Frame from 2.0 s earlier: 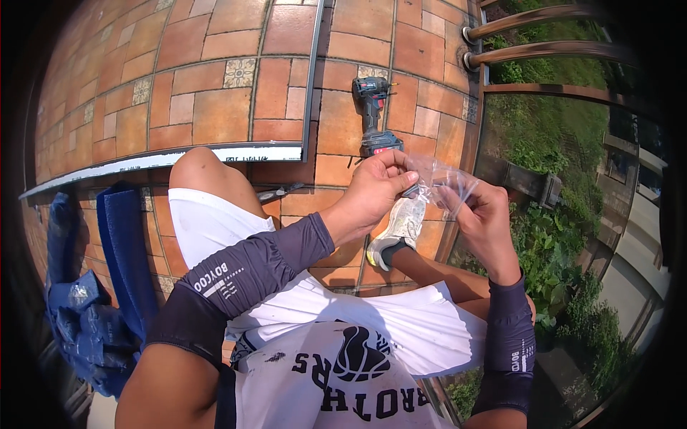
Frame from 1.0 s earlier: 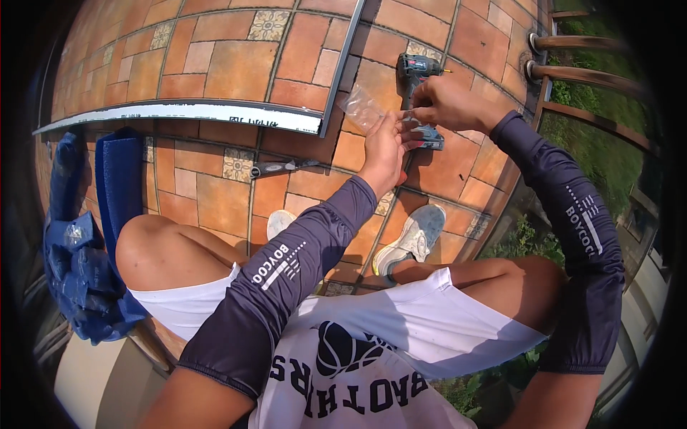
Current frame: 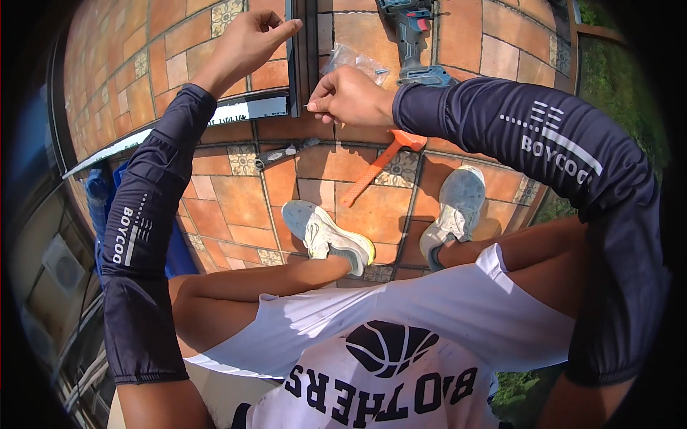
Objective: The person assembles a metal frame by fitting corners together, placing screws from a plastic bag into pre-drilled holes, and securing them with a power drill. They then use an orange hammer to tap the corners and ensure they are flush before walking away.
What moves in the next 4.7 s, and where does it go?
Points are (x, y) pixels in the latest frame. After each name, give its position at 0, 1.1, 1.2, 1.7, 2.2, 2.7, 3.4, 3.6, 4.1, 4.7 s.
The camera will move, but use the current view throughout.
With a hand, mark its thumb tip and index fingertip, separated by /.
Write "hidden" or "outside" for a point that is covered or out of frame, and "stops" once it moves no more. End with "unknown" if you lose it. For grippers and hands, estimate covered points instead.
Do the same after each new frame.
blue cordless drill: (412, 39) (412, 39) (412, 39) (412, 39) (412, 39) (406, 37) (421, 56) (430, 67) (382, 140) (370, 144)
dark gray metal frame bar: (303, 54) (311, 45) (320, 39) (311, 28) (309, 43) (305, 43) (310, 45) (308, 47) (307, 57) (307, 50)
left hand: (298, 23)/(274, 41) (323, 43)/(298, 50) (332, 43)/(311, 46) (329, 40)/(313, 45) (319, 40)/(298, 49) (314, 38)/(293, 48) (314, 44)/(287, 58) (310, 45)/(277, 60) (304, 44)/(276, 60) (311, 45)/(286, 57)
right hand: (312, 111)/(320, 108) (322, 98)/(325, 112) (333, 99)/(336, 109) (335, 95)/(336, 99) (320, 105)/(315, 101) (377, 52)/(393, 31) (392, 42)/(400, 48) (405, 59)/(403, 61) (358, 141)/(359, 140) (354, 135)/(337, 125)

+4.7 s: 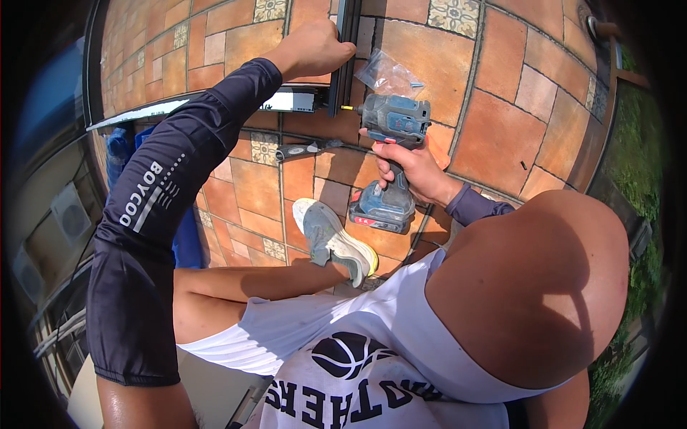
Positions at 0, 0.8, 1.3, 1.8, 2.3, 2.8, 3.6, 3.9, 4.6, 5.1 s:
metal frame with white protective tape: (172, 107) (172, 107) (194, 100) (202, 98) (192, 99) (180, 104) stops
left hand: (350, 47)/(323, 55) (359, 54)/(321, 66) (322, 107)/(321, 97) (322, 110)/(325, 100) (320, 106)/(325, 98) (347, 67)/(321, 82) (342, 54)/(308, 69) (339, 54)/(307, 68) (343, 54)/(311, 63) (344, 53)/(311, 64)
right hand: (377, 148)/(363, 134) (381, 149)/(365, 135) (382, 149)/(365, 134) (379, 147)/(362, 135) (375, 145)/(366, 148) (370, 144)/(361, 146) (365, 146)/(368, 151) (364, 144)/(368, 152) (365, 146)/(369, 154) (366, 142)/(374, 154)

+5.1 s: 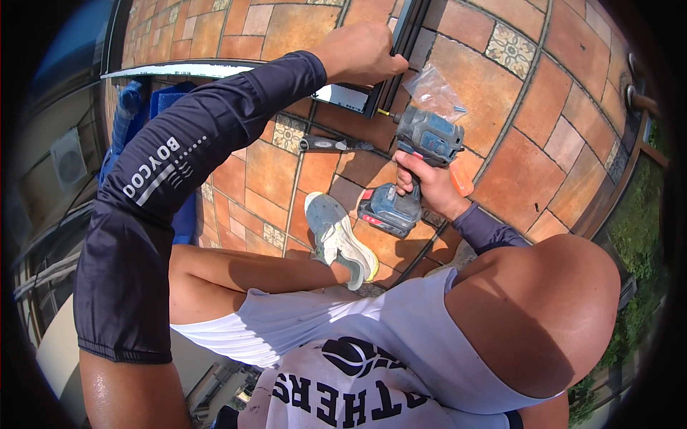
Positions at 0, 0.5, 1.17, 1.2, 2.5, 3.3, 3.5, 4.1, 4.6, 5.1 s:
blue cordless drill: (412, 171) (415, 168) (416, 167) (416, 166) (416, 166) (411, 170) (425, 173) (491, 166) (490, 175) (492, 180)
orange hammer: (458, 180) (458, 180) hidden hidden hidden hidden hidden (429, 192) (413, 214) (413, 214)
metal frame with white protective tape: (215, 71) (215, 71) (216, 72) (215, 72) (206, 77) (218, 75) (231, 75) stops
left hand: (401, 60)/(365, 62) (401, 59)/(366, 61) (345, 113)/(340, 77) (342, 113)/(340, 78) (365, 116)/(367, 83) (356, 109)/(369, 81) (357, 106)/(371, 70) (412, 218)/(402, 207) (412, 167)/(423, 163) (432, 135)/(443, 144)
right hand: (400, 153)/(405, 166) (399, 153)/(403, 163) (399, 152)/(403, 162) (399, 152)/(403, 162) (402, 150)/(406, 165) (395, 152)/(396, 161) (413, 155)/(408, 159) (487, 137)/(477, 140) (486, 150)/(476, 152) (485, 159)/(475, 160)

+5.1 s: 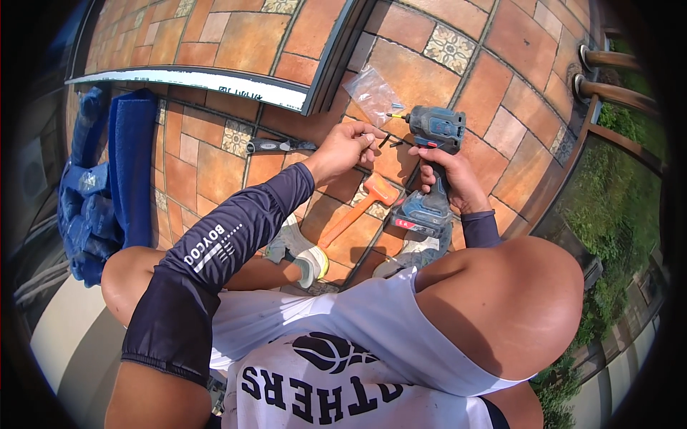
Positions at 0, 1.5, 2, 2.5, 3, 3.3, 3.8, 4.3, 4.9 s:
blue cordless drill: (432, 169) (423, 176) (423, 178) (424, 179) (440, 146) (447, 150) (383, 172) (373, 165) (370, 162)
dark gray metal frame bar: (336, 54) (336, 54) (336, 54) (336, 54) (331, 69) (335, 75) (332, 81) (323, 100) (322, 96)
metal frame with white protective tape: (188, 78) (188, 78) (188, 78) (188, 78) (165, 92) (144, 111) (84, 149) (119, 128) (115, 126)
small metal screw: hidden (372, 126) (369, 129) (368, 130) (368, 90) (376, 95) (350, 115) (339, 109) (337, 105)
left hand: (372, 132)/(383, 140) (369, 124)/(365, 126) (371, 133)/(367, 129) (375, 141)/(371, 120) (286, 102)/(295, 69) (296, 105)/(303, 96) (298, 106)/(311, 92) (278, 103)/(299, 88) (272, 100)/(300, 84)
right hand: (423, 150)/(414, 152) (414, 158)/(403, 160) (415, 161)/(404, 164) (416, 162)/(405, 165) (432, 117)/(425, 128) (428, 117)/(423, 129) (382, 143)/(374, 149) (369, 132)/(360, 140) (368, 130)/(358, 138)

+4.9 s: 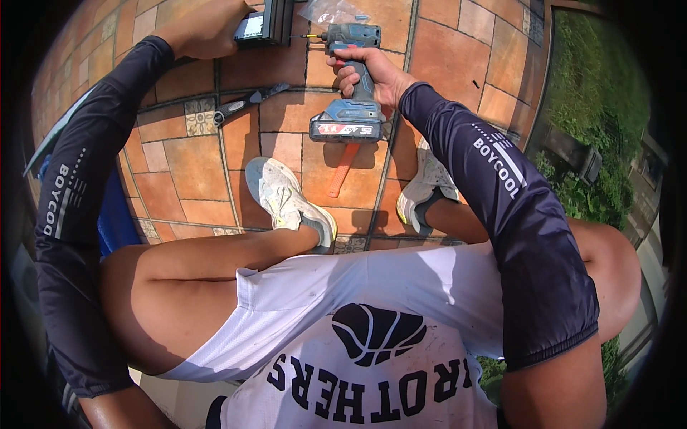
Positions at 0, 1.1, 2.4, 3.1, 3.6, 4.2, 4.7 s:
clear plastic bag of screws: (335, 12) (335, 12) (335, 12) (335, 12) (335, 12) (308, 44) (376, 34)
blue cordless drill: (352, 83) (342, 81) (340, 83) (357, 86) (441, 1) (426, 8) (412, 16)
dark gray metal frame bar: (279, 21) (278, 22) (266, 25) (260, 9) outside outside outside
metal frame with white protective tape: (62, 123) (60, 127) (85, 100) (116, 83) (133, 77) (132, 83) (132, 83)
left hand: (225, 44)/(252, 20) (227, 39)/(252, 20) (228, 43)/(252, 24) (232, 46)/(253, 27) (261, 21)/outside (350, 30)/(348, 27) (380, 44)/(370, 45)
right hand: (338, 50)/(330, 62) (323, 51)/(328, 60) (321, 55)/(327, 64) (341, 60)/(335, 68) outside (401, 20)/(404, 5) (386, 33)/(383, 16)

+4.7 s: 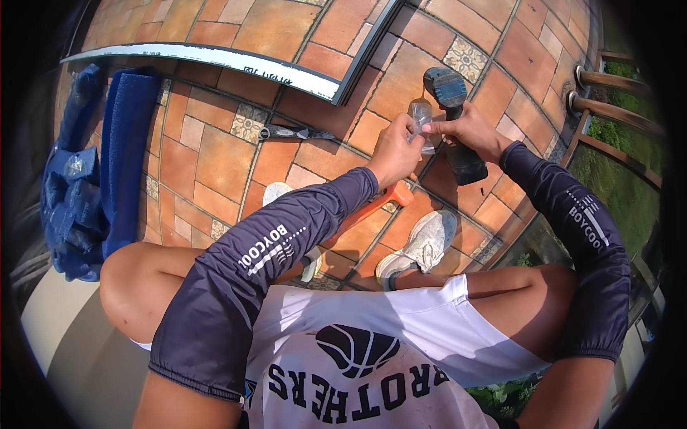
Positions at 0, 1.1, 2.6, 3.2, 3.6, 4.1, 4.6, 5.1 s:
clear plastic bag of screws: (421, 124) (458, 148) hidden hidden hidden hidden hidden hidden
orange hammer: (371, 208) (302, 142) hidden hidden hidden hidden hidden hidden
left hand: (420, 134)/(412, 131) (295, 148)/(285, 136) unknown
right hand: (429, 131)/(434, 112) (457, 138)/(449, 120) unknown

